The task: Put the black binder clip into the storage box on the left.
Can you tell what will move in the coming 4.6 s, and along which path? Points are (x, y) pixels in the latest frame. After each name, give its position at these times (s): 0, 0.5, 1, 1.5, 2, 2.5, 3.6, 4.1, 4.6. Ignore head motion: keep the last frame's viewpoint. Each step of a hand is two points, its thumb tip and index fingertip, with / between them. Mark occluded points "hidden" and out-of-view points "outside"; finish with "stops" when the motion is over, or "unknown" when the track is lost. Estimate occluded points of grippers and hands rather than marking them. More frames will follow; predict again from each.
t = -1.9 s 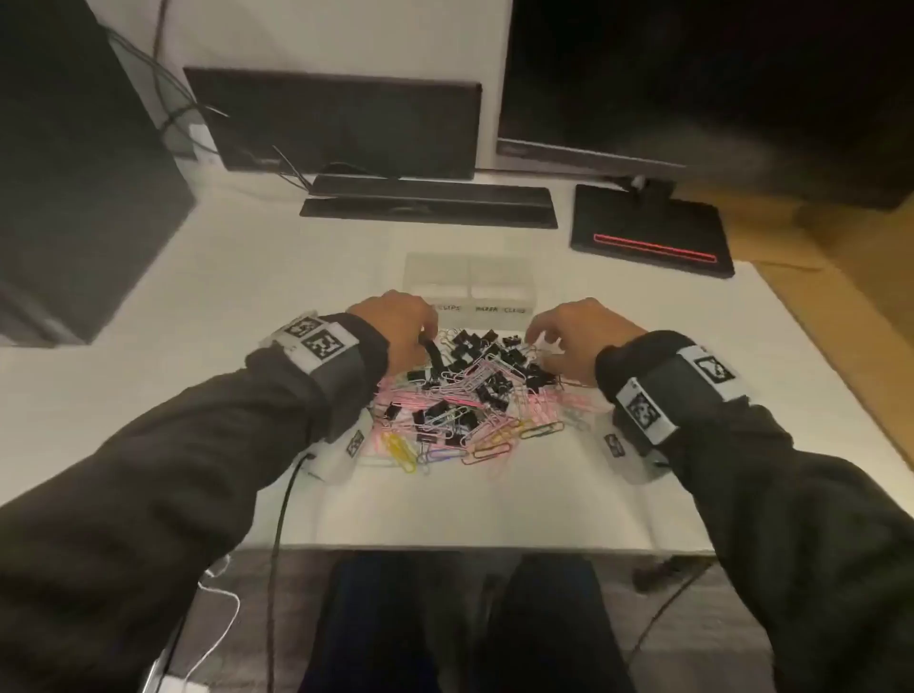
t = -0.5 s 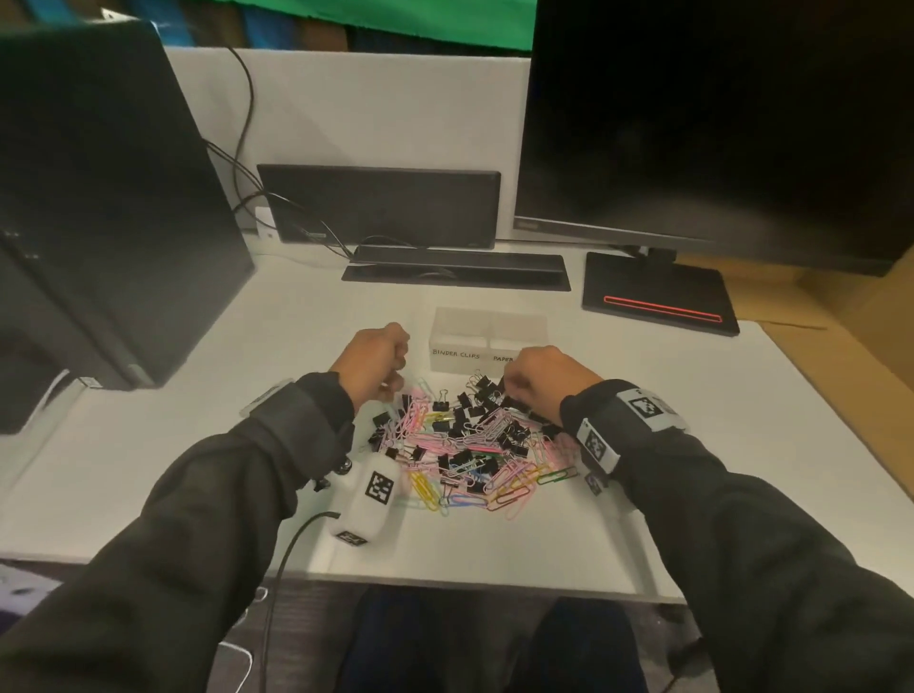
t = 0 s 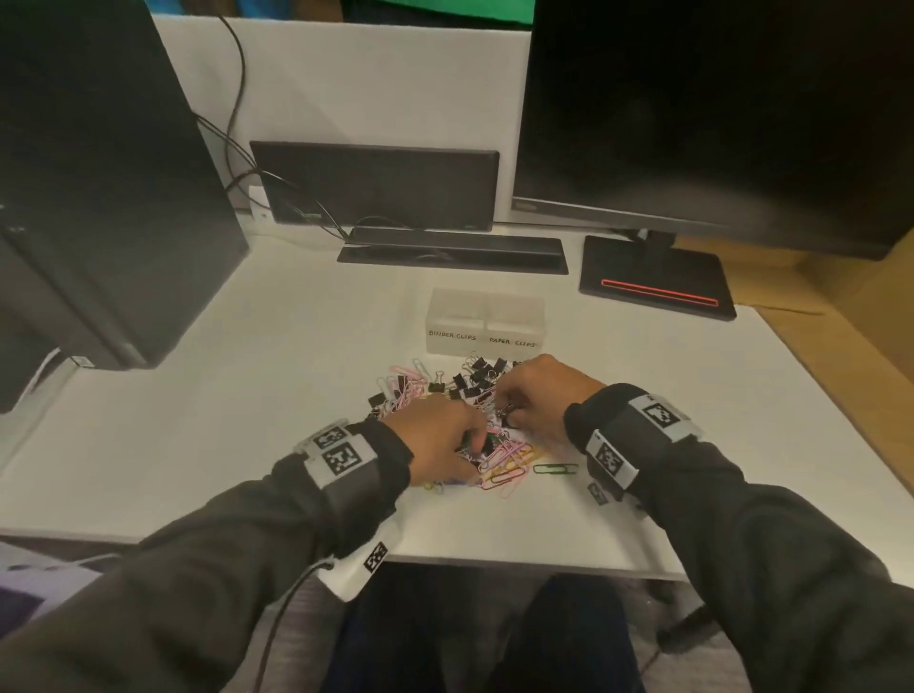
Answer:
small bunch of black binder clips: hidden hidden (527, 366) (498, 313) (446, 318) stops
left hand: (484, 472)/(476, 451) (473, 455)/(472, 454) (473, 433)/(499, 428) (453, 415)/(474, 427) (370, 383)/(376, 373) (366, 396)/(379, 389) (348, 363)/(364, 359) (370, 441)/(371, 411) (358, 414)/(370, 423)
right hand: (510, 412)/(500, 408) (531, 387)/(517, 389) (542, 360)/(534, 358) (508, 311)/(507, 311) (457, 344)/(444, 340) (440, 376)/(429, 371) (441, 363)/(433, 369) (426, 388)/(424, 395) (438, 356)/(436, 355)

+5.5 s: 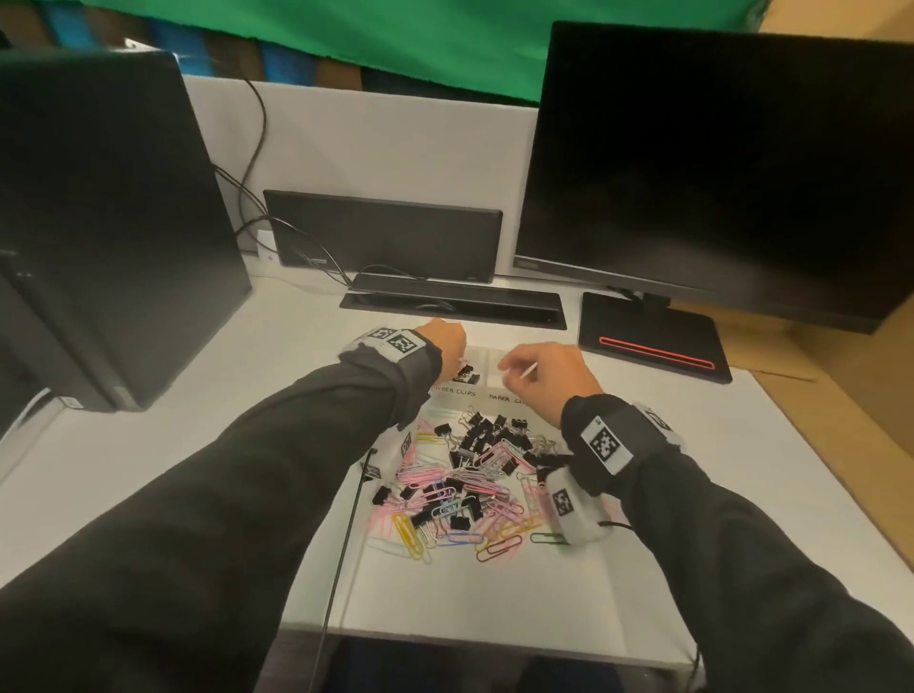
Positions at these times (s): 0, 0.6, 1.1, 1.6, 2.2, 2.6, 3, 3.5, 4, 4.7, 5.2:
black binder clip: hidden (491, 433) (482, 425) (510, 414) (478, 425) (479, 420) hidden hidden hidden hidden hidden
left hand: (452, 359)/(452, 360) (442, 431)/(455, 423) (425, 413)/(452, 409) (459, 444)/(444, 430) (441, 438)/(442, 433) (438, 414)/(423, 412) (425, 367)/(406, 358) (458, 337)/(460, 341) (473, 400)/(480, 400) (456, 432)/(471, 423) (455, 351)/(459, 350)
right hand: (511, 369)/(496, 367) (498, 440)/(480, 437) (501, 430)/(490, 433) (523, 400)/(501, 400) (500, 429)/(491, 427) (491, 412)/(485, 410) (482, 359)/(480, 357) (513, 359)/(502, 354) (515, 439)/(501, 442) (498, 443)/(485, 438) (507, 422)/(497, 426)

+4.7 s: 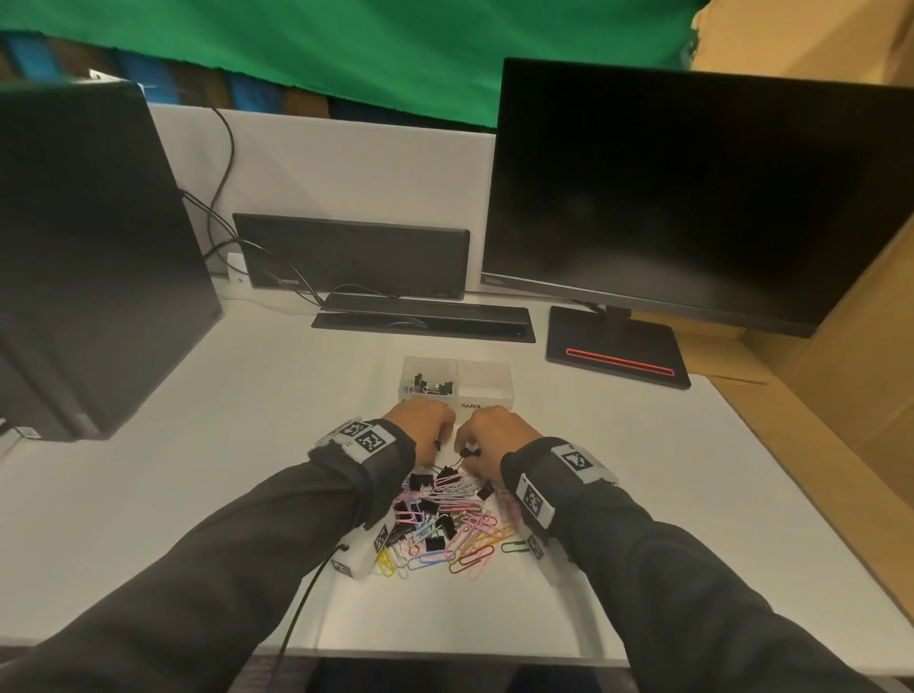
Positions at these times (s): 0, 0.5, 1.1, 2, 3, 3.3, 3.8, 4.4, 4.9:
black binder clip: hidden hidden hidden hidden (355, 445) (370, 407) hidden hidden hidden
black binder clip: hidden hidden hidden hidden hidden hidden (329, 456) (326, 405) (358, 399)
left hand: (427, 446)/(443, 436) (424, 366)/(428, 365) (419, 352)/(428, 356) (365, 432)/(384, 423) (341, 483)/(345, 466) (338, 478)/(349, 470) (336, 445)/(328, 463) (335, 390)/(335, 407) (371, 387)/(369, 402)
right hand: (469, 455)/(457, 450) (477, 433)/(468, 439) (493, 438)/(476, 444) (429, 363)/(430, 359) (362, 437)/(353, 440) (370, 405)/(375, 402) (454, 449)/(438, 449) (453, 456)/(436, 457) (453, 462)/(443, 454)

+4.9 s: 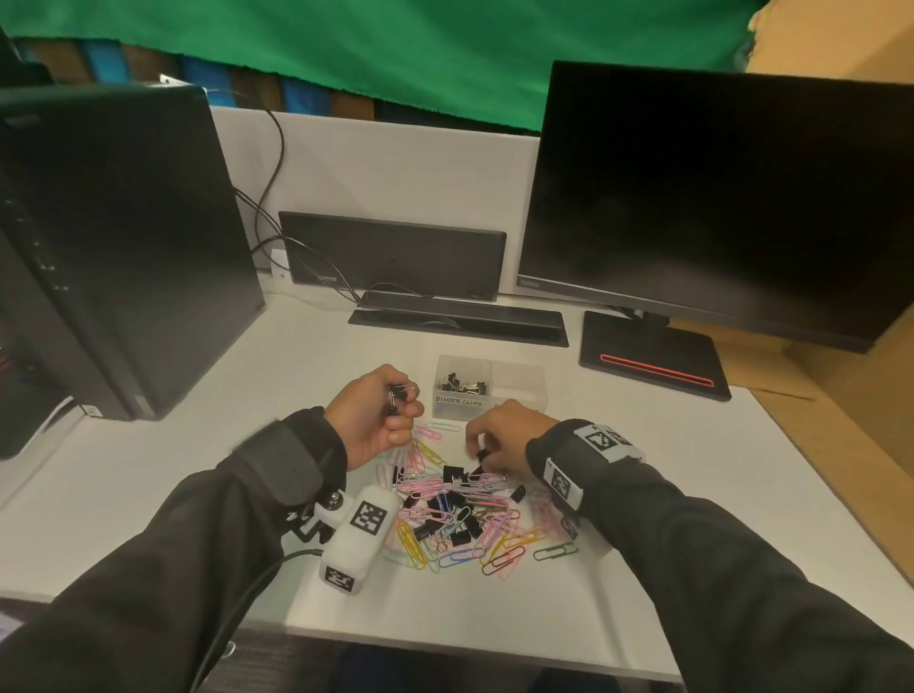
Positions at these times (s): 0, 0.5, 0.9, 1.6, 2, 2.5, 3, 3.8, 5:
black binder clip: hidden hidden hidden hidden (465, 463) (465, 462) (461, 460) (474, 385) hidden
left hand: (409, 383)/(407, 397) (461, 352)/(470, 362) (444, 346)/(456, 351) (375, 495)/(394, 493) (370, 489)/(375, 466) (357, 442)/(370, 448) (387, 478)/(377, 457) (387, 451)/(379, 413) (495, 440)/(516, 439)
right hand: (485, 462)/(476, 453) (506, 405)/(508, 395) (478, 364)/(470, 359) (446, 475)/(445, 468) (476, 443)/(460, 445) (464, 448)/(449, 445) (458, 459)/(455, 451) (480, 378)/(478, 373) (538, 460)/(515, 441)

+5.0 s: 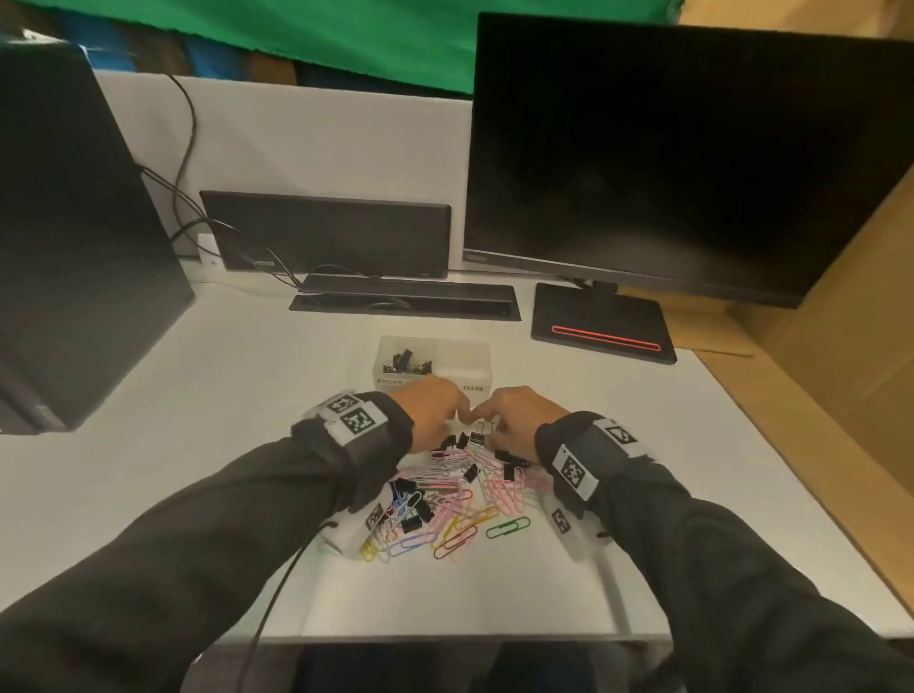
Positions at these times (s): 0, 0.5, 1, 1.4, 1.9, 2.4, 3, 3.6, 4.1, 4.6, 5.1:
black binder clip: hidden (461, 432) (455, 435) (446, 405) (433, 366) (409, 351) (407, 339) hidden hidden hidden hidden
black binder clip: hidden hidden (487, 433) (493, 427) (495, 418) (499, 413) (498, 405) hidden hidden hidden hidden
left hand: (444, 422)/(467, 419) (443, 425)/(464, 420) (445, 440)/(458, 430) (446, 444)/(456, 434) (432, 368)/(435, 361) (408, 355)/(409, 349) (407, 340)/(408, 335) (384, 406)/(402, 403) (415, 442)/(429, 443) (431, 400)/(431, 411) (521, 452)/(506, 438)
right hand: (489, 438)/(466, 421) (485, 429)/(468, 424) (492, 441)/(473, 435) (495, 434)/(481, 433) (497, 428)/(486, 420) (502, 427)/(494, 407) (512, 408)/(495, 397) (415, 355)/(399, 345) (526, 460)/(506, 439) (531, 461)/(513, 446) (540, 436)/(532, 435)

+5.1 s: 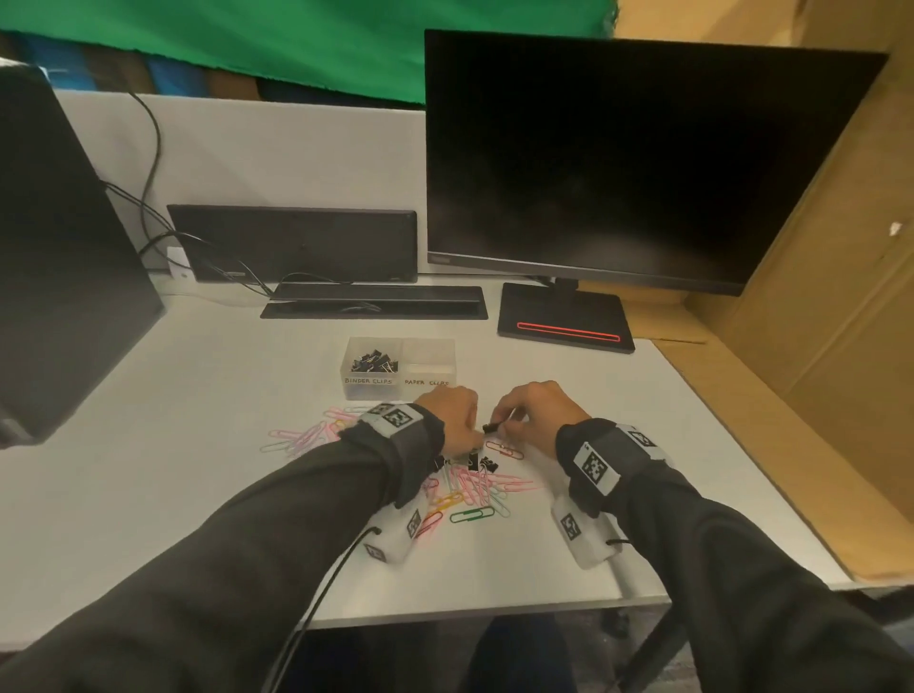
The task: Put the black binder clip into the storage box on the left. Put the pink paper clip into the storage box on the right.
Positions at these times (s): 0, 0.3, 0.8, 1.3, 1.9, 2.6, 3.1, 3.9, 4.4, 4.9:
black binder clip: (491, 427) (506, 403) (452, 355) hidden hidden hidden hidden hidden hidden hidden
black binder clip: hidden hidden (486, 464) (479, 462) (471, 460) (474, 455) (506, 441) (509, 415) (508, 398) hidden
left hand: (484, 440)/(470, 428) (481, 433)/(467, 414) (402, 358)/(403, 373) (340, 341)/(352, 344) (401, 379)/(409, 367) (430, 440)/(438, 428) (449, 411)/(465, 409) (470, 464)/(470, 448) (466, 436)/(467, 422) (356, 333)/(364, 338)
right hand: (501, 424)/(495, 424) (517, 404)/(511, 401) (463, 360)/(457, 355) (371, 338)/(369, 339) (469, 468)/(460, 452) (487, 444)/(473, 445) (516, 425)/(495, 430) (503, 409)/(499, 411) (510, 386)/(497, 388) (387, 334)/(380, 336)

